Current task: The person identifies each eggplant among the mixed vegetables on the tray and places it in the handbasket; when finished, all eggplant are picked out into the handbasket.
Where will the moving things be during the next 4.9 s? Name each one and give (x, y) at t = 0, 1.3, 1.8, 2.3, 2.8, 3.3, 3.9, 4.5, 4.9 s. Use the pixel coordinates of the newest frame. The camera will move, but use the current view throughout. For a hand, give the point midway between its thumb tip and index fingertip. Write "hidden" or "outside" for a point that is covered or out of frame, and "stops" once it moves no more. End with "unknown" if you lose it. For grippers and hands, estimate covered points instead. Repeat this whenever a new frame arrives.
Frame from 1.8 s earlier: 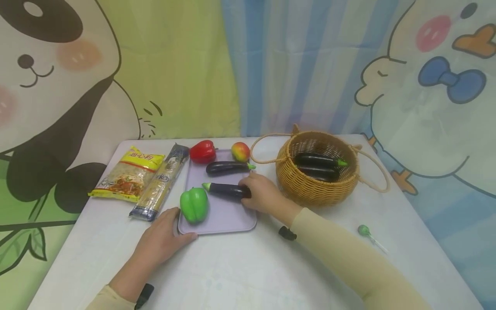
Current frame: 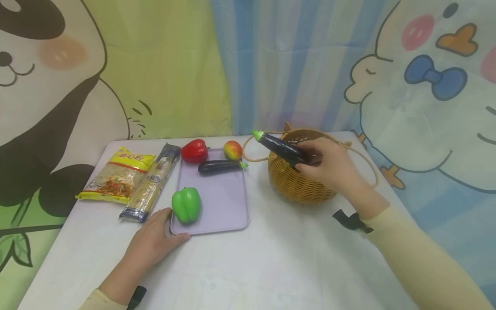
dark purple eggplant with green stem: (283, 150) (316, 151) (309, 156) (305, 157) (304, 158) (305, 160) stops
right hand: (298, 158) (328, 160) (321, 160) (317, 158) (314, 160) (316, 164) (292, 145) (232, 176) (227, 175)

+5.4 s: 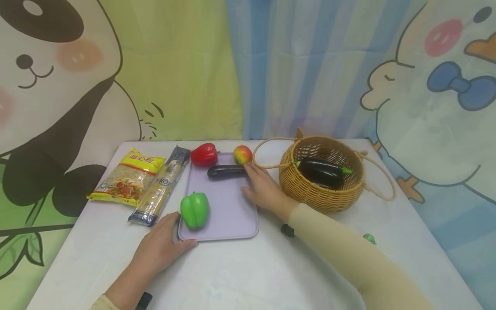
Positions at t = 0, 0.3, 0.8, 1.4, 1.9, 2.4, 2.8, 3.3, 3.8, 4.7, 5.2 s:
dark purple eggplant with green stem: (229, 172) (229, 172) (229, 174) (227, 179) (231, 183) (236, 193) (247, 187) (270, 169) (292, 154) (321, 155) (319, 165)
right hand: (241, 176) (240, 174) (241, 178) (241, 185) (245, 188) (252, 199) (266, 194) (288, 179) (313, 163) (340, 163) (335, 171)

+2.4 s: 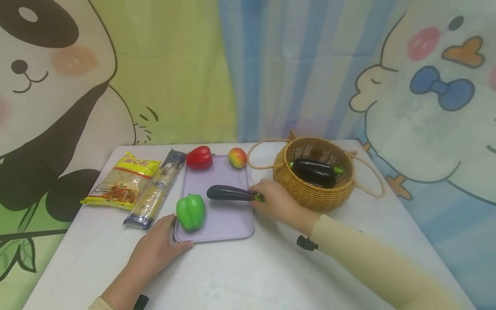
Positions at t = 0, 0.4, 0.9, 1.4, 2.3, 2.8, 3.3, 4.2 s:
dark purple eggplant with green stem: (232, 194) (242, 187) (264, 169) (285, 154) (313, 155) (311, 164) stops
right hand: (247, 199) (261, 194) (282, 178) (305, 163) (331, 162) (327, 170) (322, 174) (317, 176)

